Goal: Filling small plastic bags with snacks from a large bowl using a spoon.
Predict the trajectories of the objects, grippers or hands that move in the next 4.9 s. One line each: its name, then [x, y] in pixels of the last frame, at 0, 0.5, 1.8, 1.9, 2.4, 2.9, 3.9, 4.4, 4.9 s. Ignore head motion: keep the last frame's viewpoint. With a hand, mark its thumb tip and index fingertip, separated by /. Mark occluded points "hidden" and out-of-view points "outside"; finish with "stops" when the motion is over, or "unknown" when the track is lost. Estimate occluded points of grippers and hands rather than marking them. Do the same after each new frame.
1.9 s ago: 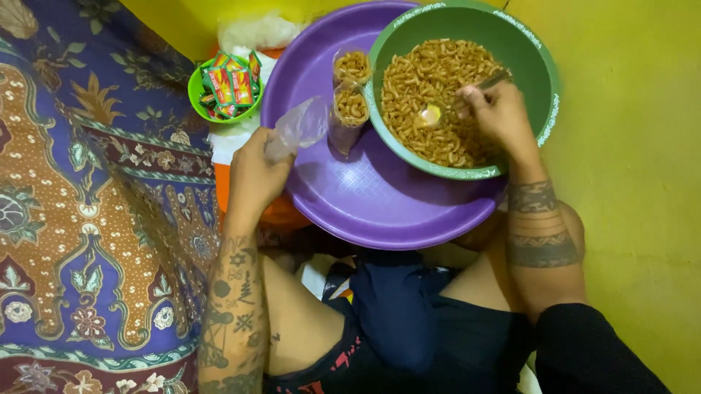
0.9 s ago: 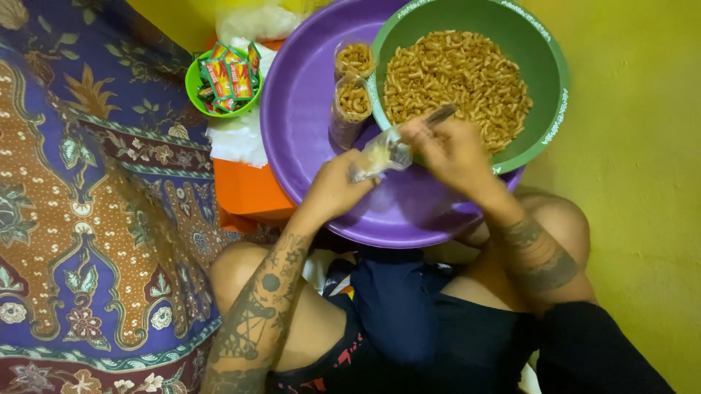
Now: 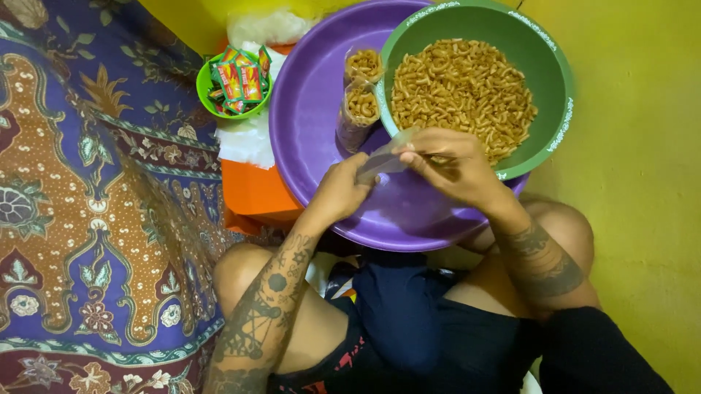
clear plastic bag: [383, 159] [382, 141] [390, 161] [389, 168] [396, 163] [390, 155] [369, 135] [385, 157] [388, 152]
metal spoon: [416, 158] [459, 126] [426, 158] [413, 169] [440, 141] [465, 134] [488, 96] [460, 111] [421, 150]
left hand: [371, 188]/[374, 173] [379, 172]/[371, 159] [390, 179]/[383, 164] [390, 177]/[382, 165] [387, 185]/[381, 172] [385, 174]/[378, 160] [365, 170]/[360, 154] [380, 181]/[370, 168] [395, 173]/[383, 157]
right hand: [401, 156]/[402, 155] [436, 126]/[431, 119] [406, 157]/[401, 152] [393, 173]/[390, 172] [415, 140]/[411, 136] [443, 134]/[434, 125] [493, 88]/[480, 95] [458, 104]/[446, 110] [400, 153]/[399, 143]

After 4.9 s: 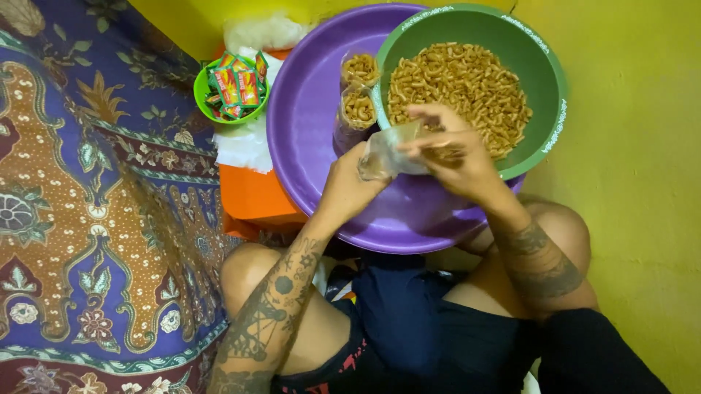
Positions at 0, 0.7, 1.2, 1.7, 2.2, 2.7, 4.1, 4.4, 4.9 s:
clear plastic bag: [389, 154] [390, 166] [396, 160] [390, 166] [388, 173] [389, 167] [387, 161] [385, 162] [374, 150]
metal spoon: [422, 152] [421, 151] [432, 139] [419, 155] [411, 160] [419, 152] [421, 151] [432, 145] [489, 102]
left hand: [396, 175]/[383, 159] [391, 185]/[381, 153] [390, 186]/[386, 160] [382, 189]/[381, 157] [392, 189]/[389, 154] [385, 184]/[381, 161] [395, 183]/[385, 157] [385, 182]/[378, 158] [373, 174]/[367, 149]
right hand: [401, 155]/[400, 145] [407, 152]/[402, 152] [417, 146]/[409, 143] [404, 161]/[396, 157] [406, 171]/[400, 164] [403, 159]/[395, 153] [406, 155]/[400, 153] [413, 148]/[404, 145] [489, 100]/[474, 97]

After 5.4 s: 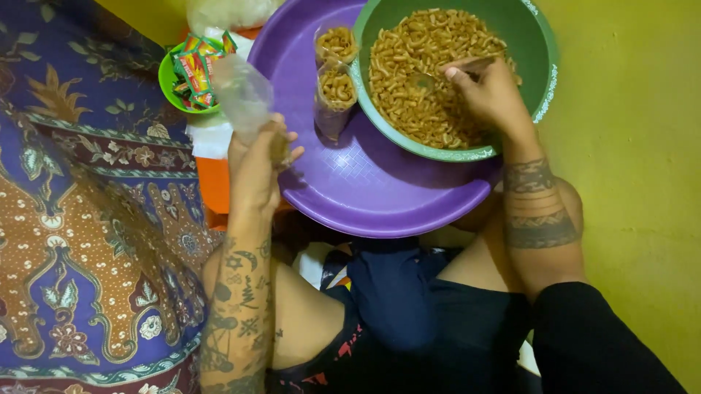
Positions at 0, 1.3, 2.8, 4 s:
clear plastic bag: [246, 101] [355, 141] [362, 156] [365, 153]
metal spoon: [451, 72] [394, 130] [382, 147] [387, 140]
left hand: [276, 125]/[274, 115] [366, 164]/[359, 150] [362, 173]/[358, 146] [371, 175]/[363, 138]
right hand: [450, 72]/[446, 66] [376, 137]/[371, 128] [371, 153]/[366, 154] [381, 147]/[380, 144]

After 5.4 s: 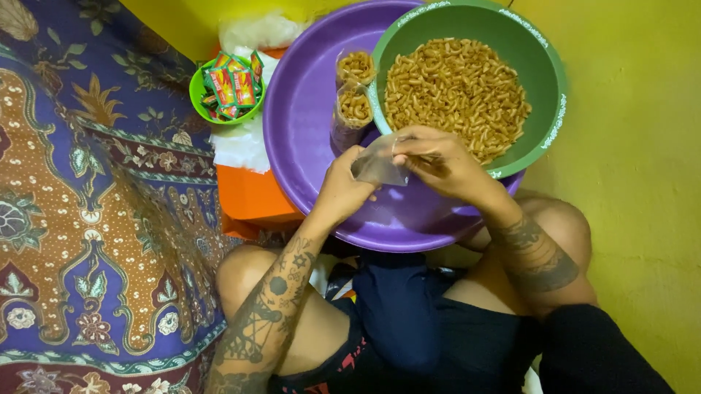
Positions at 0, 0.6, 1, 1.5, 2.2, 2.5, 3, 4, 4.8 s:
clear plastic bag: [380, 163] [381, 162] [382, 163] [382, 168] [381, 165] [378, 164] [310, 122] [357, 137] [382, 162]
metal spoon: [409, 155] [415, 149] [413, 149] [404, 159] [410, 157] [428, 143] [465, 100] [481, 88] [409, 144]
left hand: [379, 183]/[380, 165] [379, 182]/[379, 161] [383, 182]/[378, 159] [382, 187]/[381, 165] [383, 185]/[380, 163] [379, 180]/[376, 161] [333, 144]/[326, 132] [365, 168]/[363, 156] [390, 187]/[383, 171]
right hand: [394, 160]/[386, 155] [398, 150]/[388, 144] [396, 150]/[388, 146] [392, 162]/[388, 166] [397, 159]/[392, 156] [412, 144]/[402, 138] [458, 101]/[455, 104] [477, 85]/[467, 94] [403, 150]/[406, 158]

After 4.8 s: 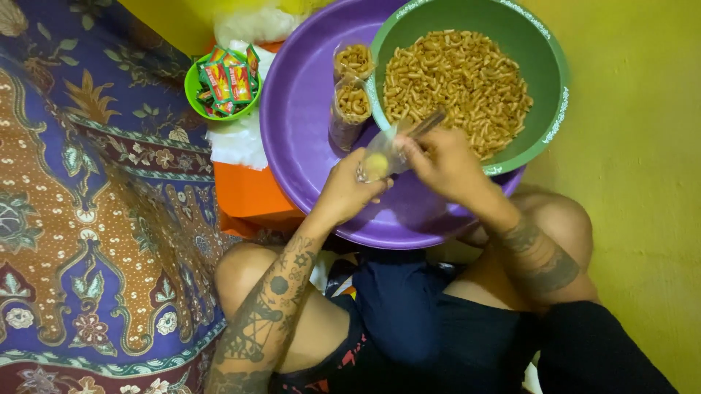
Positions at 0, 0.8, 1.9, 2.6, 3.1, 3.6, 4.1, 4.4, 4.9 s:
metal spoon: [407, 139] [418, 141] [397, 161] [422, 137] [424, 137] [426, 141] [414, 145] [411, 144] [423, 139]
left hand: [389, 183]/[381, 167] [383, 174]/[375, 161] [376, 178]/[374, 159] [380, 178]/[376, 156] stops
right hand: [402, 145]/[404, 154] [401, 146]/[394, 143] [383, 167]/[377, 162] [405, 141]/[399, 140] [404, 140]/[399, 135] [403, 145]/[394, 141] [396, 147]/[387, 144] [395, 148]/[386, 144] [404, 144]/[395, 139]

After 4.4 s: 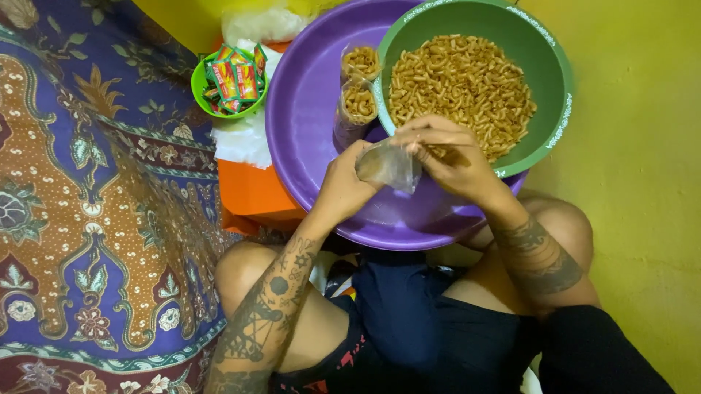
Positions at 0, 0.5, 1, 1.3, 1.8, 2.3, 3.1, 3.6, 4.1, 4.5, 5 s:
left hand: [391, 177]/[382, 154] [391, 177]/[383, 154] [389, 177]/[383, 155] [387, 179]/[384, 156] [388, 185]/[390, 160] [388, 183]/[386, 160] [395, 193]/[390, 162] [391, 184]/[385, 158] stops
right hand: [402, 149]/[394, 145] [411, 145]/[402, 140] [408, 150]/[400, 147] [408, 150]/[405, 146] [405, 156]/[398, 159] [406, 148]/[402, 153] [411, 149]/[400, 149] [405, 149]/[397, 147] [405, 161]/[397, 160] [405, 151]/[403, 153] [402, 156]/[398, 157]

